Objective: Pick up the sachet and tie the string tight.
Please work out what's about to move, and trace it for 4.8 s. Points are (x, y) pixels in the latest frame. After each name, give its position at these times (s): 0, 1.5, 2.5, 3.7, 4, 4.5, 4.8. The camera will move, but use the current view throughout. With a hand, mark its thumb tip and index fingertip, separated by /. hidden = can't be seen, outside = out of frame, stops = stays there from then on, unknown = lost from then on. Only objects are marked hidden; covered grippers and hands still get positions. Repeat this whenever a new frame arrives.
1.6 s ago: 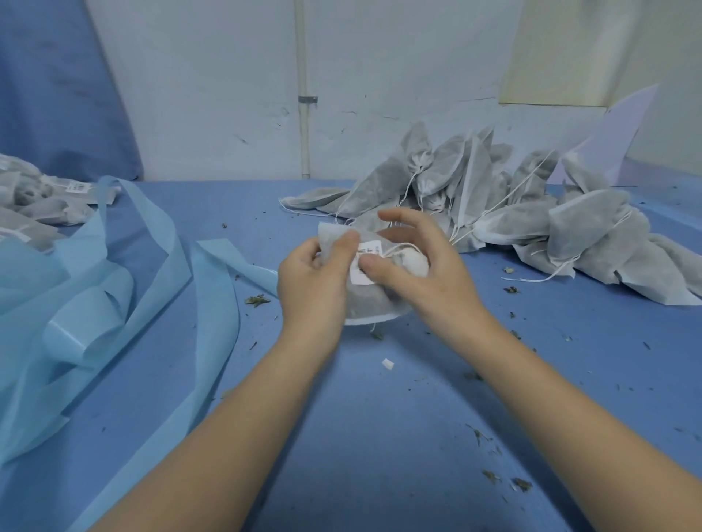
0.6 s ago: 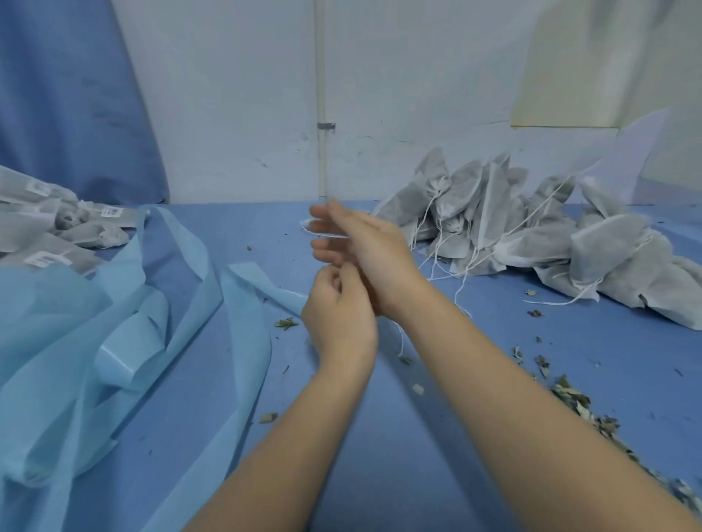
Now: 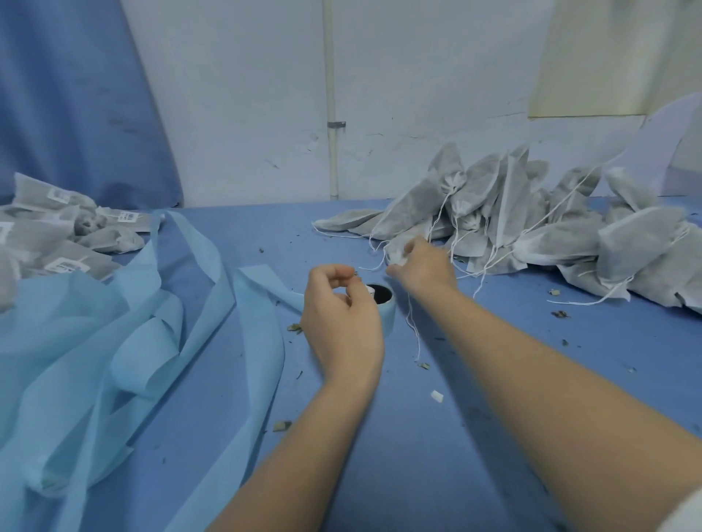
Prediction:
white drawstring sachet: (408, 243) (459, 314) (433, 310) (364, 370) (360, 371) (361, 367) (355, 369)
left hand: (348, 279)/(351, 272) (480, 322)/(462, 332) (466, 287)/(467, 303) (447, 291)/(458, 300) (440, 291)/(454, 300) (461, 301)/(481, 311) (474, 317)/(478, 326)
right hand: (389, 266)/(409, 251) (492, 289)/(482, 280) (501, 295)/(516, 317) (463, 315)/(427, 282) (451, 307)/(464, 307) (463, 319)/(455, 332) (472, 316)/(482, 335)

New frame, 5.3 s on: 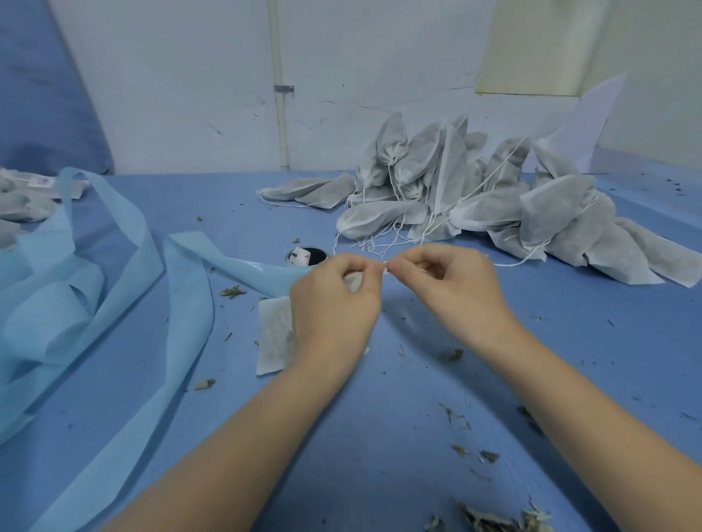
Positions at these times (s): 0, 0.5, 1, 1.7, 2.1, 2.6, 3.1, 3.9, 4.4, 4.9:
white drawstring sachet: (280, 329) (281, 330) (277, 329) (284, 328) (378, 332) (397, 302) (397, 284) (335, 243) (272, 224) (285, 232)
left hand: (375, 255)/(382, 266) (364, 253)/(370, 258) (387, 254)/(384, 249) (376, 246)/(385, 254) (359, 238)/(368, 243) (385, 242)/(367, 237) (382, 256)/(389, 274) (315, 221)/(319, 237) (238, 213)/(244, 236) (250, 217)/(251, 242)
right hand: (387, 258)/(388, 269) (385, 266)/(378, 269) (389, 259)/(389, 269) (381, 249)/(374, 258) (380, 244)/(387, 259) (427, 220)/(428, 220) (419, 233)/(421, 238) (390, 237)/(371, 233) (296, 288)/(295, 250) (284, 285)/(315, 248)

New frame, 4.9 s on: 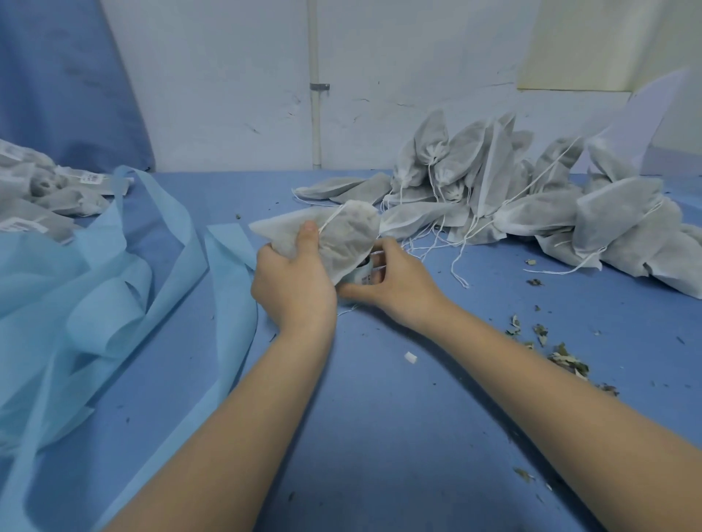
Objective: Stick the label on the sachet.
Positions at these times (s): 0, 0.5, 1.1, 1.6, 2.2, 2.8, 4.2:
white drawstring sachet: (329, 234) (327, 239) (332, 241) (367, 241) (395, 258) (411, 255) hidden
white barcode label: hidden (362, 285) (351, 304) (384, 263) (407, 250) (428, 252) hidden
left hand: (297, 219)/(295, 244) (296, 225)/(295, 253) (299, 225)/(294, 253) (364, 228)/(351, 243) (404, 239)/(389, 243) (431, 274)/(419, 249) (348, 247)/(341, 236)
right hand: (327, 288)/(357, 251) (361, 285)/(366, 266) (345, 317)/(354, 313) (375, 268)/(391, 259) (394, 254)/(411, 202) (417, 223)/(415, 221) (371, 208)/(360, 194)

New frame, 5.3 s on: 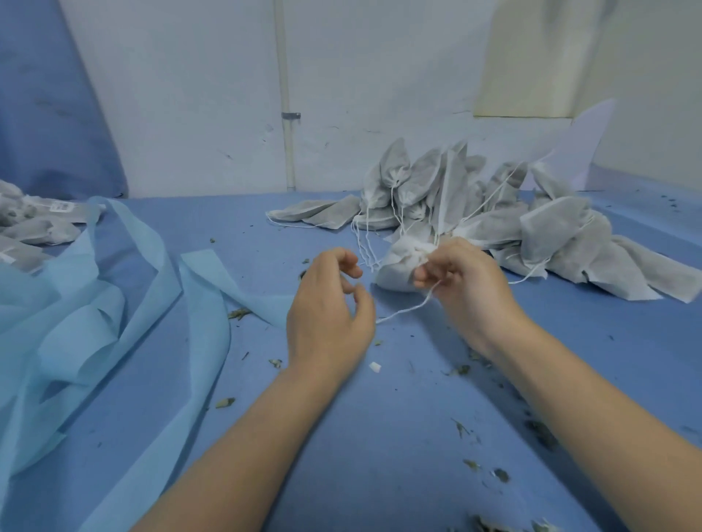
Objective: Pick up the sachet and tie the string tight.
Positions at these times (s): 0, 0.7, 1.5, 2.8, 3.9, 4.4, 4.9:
white drawstring sachet: (404, 263) (417, 300) (311, 342) (295, 350) (294, 342) (288, 347) (292, 348)
left hand: (361, 287)/(360, 264) (436, 306)/(425, 279) (423, 287)/(422, 286) (386, 274)/(389, 289) (406, 291)/(414, 306) (386, 289)/(391, 300) (382, 284)/(393, 295)
right hand: (427, 261)/(444, 264) (440, 255)/(451, 257) (419, 269)/(421, 295) (396, 312)/(366, 274) (391, 298)/(390, 311) (395, 298)/(388, 300) (394, 297)/(388, 298)

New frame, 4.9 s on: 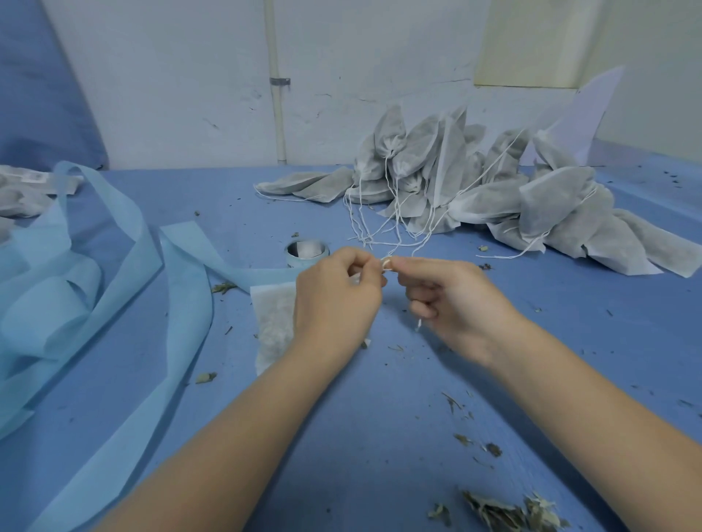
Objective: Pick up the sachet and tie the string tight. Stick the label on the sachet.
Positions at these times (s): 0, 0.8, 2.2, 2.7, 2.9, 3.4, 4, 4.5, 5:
white drawstring sachet: (276, 321) (276, 324) (395, 317) (420, 287) (405, 284) (370, 259) (269, 211) (283, 223) (286, 228)
label roll with blue backing strip: (306, 256) (306, 256) (306, 256) (306, 256) (306, 256) (306, 256) (307, 261) (319, 265) (317, 272)
left hand: (373, 256)/(385, 267) (374, 264)/(371, 268) (383, 224)/(387, 233) (407, 275)/(411, 275) (389, 261)/(402, 265) (364, 235)/(368, 250) (243, 192)/(254, 209) (253, 200)/(253, 224) (256, 209)/(251, 232)
right hand: (386, 269)/(380, 270) (387, 267)/(382, 273) (419, 220)/(420, 226) (460, 213)/(472, 232) (410, 236)/(415, 236) (395, 240)/(383, 238) (311, 275)/(319, 237) (293, 280)/(321, 242) (321, 282)/(328, 258)

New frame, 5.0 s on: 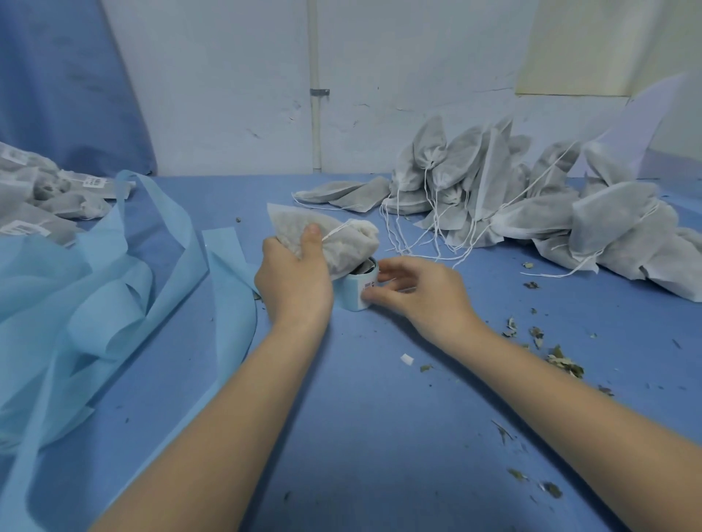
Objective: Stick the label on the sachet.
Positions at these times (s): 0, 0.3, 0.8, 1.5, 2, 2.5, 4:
white drawstring sachet: (329, 240) (330, 241) (331, 241) (331, 241) (335, 226) (396, 246) (325, 164)
label roll with blue backing strip: (359, 285) (359, 286) (358, 283) (357, 282) (358, 271) stops
white barcode label: (369, 292) (369, 291) (370, 286) (368, 283) (371, 283) (401, 261) (326, 148)
left hand: (302, 220)/(295, 243) (302, 222)/(294, 245) (302, 223)/(297, 247) (303, 224)/(297, 247) (316, 208)/(312, 235) (393, 230)/(384, 247) (327, 216)/(330, 227)
right hand: (361, 295)/(369, 270) (363, 294)/(372, 276) (364, 289)/(370, 261) (363, 282)/(378, 285) (366, 290)/(381, 282) (396, 259)/(411, 249) (329, 148)/(354, 151)

